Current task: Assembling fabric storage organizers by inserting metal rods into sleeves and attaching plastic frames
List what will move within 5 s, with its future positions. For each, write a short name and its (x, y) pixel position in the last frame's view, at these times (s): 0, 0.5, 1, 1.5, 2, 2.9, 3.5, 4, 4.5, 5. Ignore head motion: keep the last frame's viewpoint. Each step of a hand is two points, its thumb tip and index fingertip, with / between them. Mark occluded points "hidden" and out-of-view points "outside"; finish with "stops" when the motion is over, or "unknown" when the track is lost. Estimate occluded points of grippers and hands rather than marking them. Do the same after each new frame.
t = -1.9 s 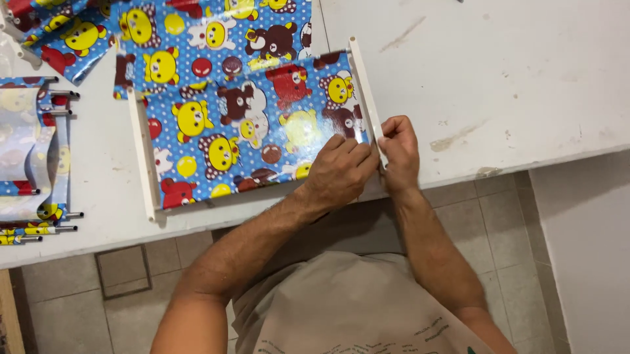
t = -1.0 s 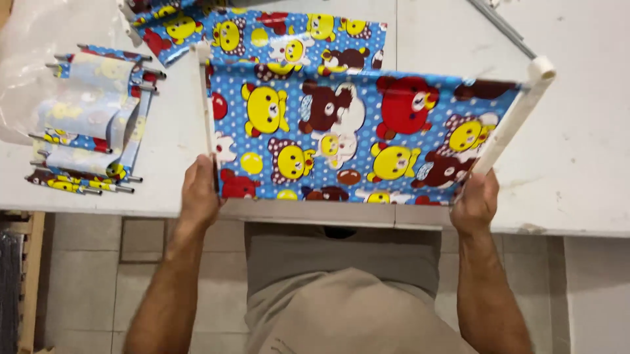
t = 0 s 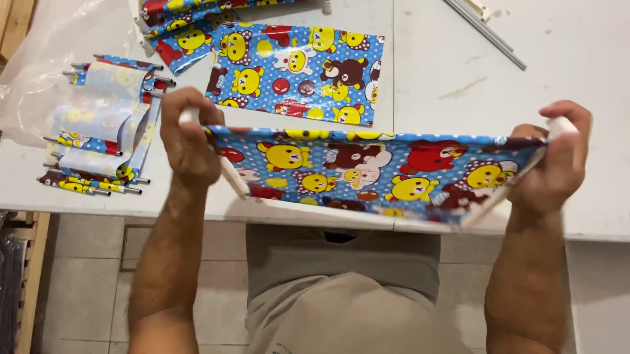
assembled cartoon fabric shelf with white plastic ends: (369, 172) (376, 152) (236, 28) (219, 8) outside stops
blue cartoon bear fabric sheet: (297, 75) (297, 75) (297, 75) (297, 75) (287, 72) (306, 97) (317, 98) (318, 105) (317, 107) (314, 115)
folded blue cartoon fabric piece: (187, 47) (187, 47) (187, 47) (187, 47) (201, 42) (255, 84) (257, 91) (298, 88) stops
silver metal rod: (484, 34) (484, 34) (484, 34) (484, 34) (484, 34) (484, 34) (484, 34) (411, 5) outside (365, 13)
silver metal rod: (482, 26) (482, 26) (482, 26) (482, 26) (482, 26) (482, 26) (482, 26) (447, 29) (435, 31) (402, 37)
white plastic frame bar: (476, 8) (476, 8) (476, 8) (476, 8) (476, 8) (476, 8) (476, 8) (476, 8) (430, 2) (418, 14)
left hand: (188, 123)/(207, 103) (243, 163)/(249, 155) (124, 82)/(138, 77) (122, 12)/(115, 14) (246, 78)/(218, 59) (253, 128)/(234, 107) (245, 127)/(240, 114) (254, 132)/(247, 127) (261, 128)/(255, 121) (254, 126)/(250, 118)
right hand: (566, 131)/(536, 114) (554, 130)/(535, 111) (450, 154)/(459, 143) (437, 160)/(447, 149) (431, 159)/(445, 145) (345, 150)/(360, 107) (433, 28)/outside unknown

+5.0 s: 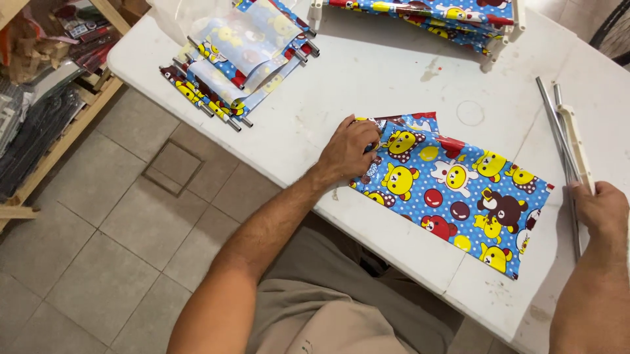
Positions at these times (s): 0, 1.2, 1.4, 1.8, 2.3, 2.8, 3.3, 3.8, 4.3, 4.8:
blue cartoon bear fabric sheet: (451, 195) (436, 190) (441, 194) (423, 190) (428, 189) (431, 189) (436, 189) stops
silver metal rod: (563, 143) (548, 155) (536, 163) (621, 246) (587, 321) (586, 318) (587, 320) (589, 325) stops
silver metal rod: (569, 177) outside stops
white plastic frame bar: (578, 152) outside stops
left hand: (374, 155)/(376, 146) (386, 134)/(392, 110) (463, 166)/(464, 155) (516, 209)/(516, 203) (514, 206)/(520, 207) (517, 205)/(523, 205) (529, 212)/(524, 208) (530, 212)/(520, 206) (529, 211)/(520, 205) (534, 213)/(522, 206)
right hand: (574, 181)/(582, 203) (542, 196)/(555, 190) (544, 201)/(545, 202) (626, 293)/(625, 283) (588, 332)/(587, 327) (587, 327)/(587, 322) (586, 329)/(587, 324) (591, 335)/(591, 332) stops

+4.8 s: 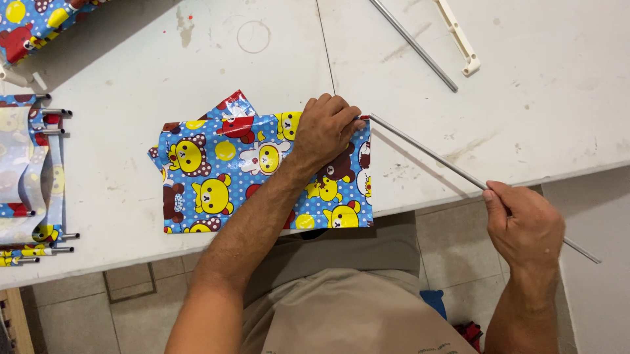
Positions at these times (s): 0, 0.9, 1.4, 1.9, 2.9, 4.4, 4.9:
silver metal rod: (482, 186) (492, 185) (505, 173) (512, 127) (503, 104) (498, 83) (497, 77)
left hand: (365, 119)/(356, 116) (366, 122)/(359, 119) (364, 123)/(362, 120) (367, 129)/(364, 126) (361, 130)/(367, 121) (357, 124)/(363, 122) (357, 127)/(364, 126)
right hand: (489, 190)/(490, 185) (496, 185)/(502, 184) (523, 166)/(524, 178) (535, 120)/(538, 128) (502, 104)/(516, 103) (504, 79)/(523, 70) (502, 73)/(521, 64)

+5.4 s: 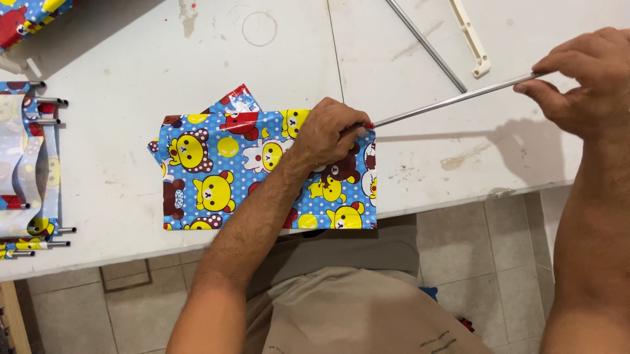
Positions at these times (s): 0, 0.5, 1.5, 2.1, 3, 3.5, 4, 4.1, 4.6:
blue cartoon bear fabric sheet: (268, 171) (268, 171) (281, 160) (274, 152) (232, 127) stops
silver metal rod: (510, 84) (511, 137) (284, 105) (281, 97) (235, 76) stops
silver metal rod: (427, 45) (427, 45) (427, 45) (427, 45) (509, 95) (461, 226) (455, 219) (459, 206) (472, 183)
left hand: (362, 131)/(368, 126) (372, 126)/(366, 126) (380, 126)/(376, 124) (358, 106)/(355, 102) (322, 184)/(321, 172) (322, 179)/(321, 178) (322, 179)/(321, 178) (321, 177)/(321, 177) (321, 178)/(327, 173)
right hand: (509, 82)/(536, 72) (490, 132)/(502, 135) (392, 116)/(388, 114) (398, 107)/(410, 90) (506, 108)/(499, 103) (478, 229)/(473, 218) (465, 214)/(462, 202) (465, 194)/(464, 187) (478, 170)/(475, 158)

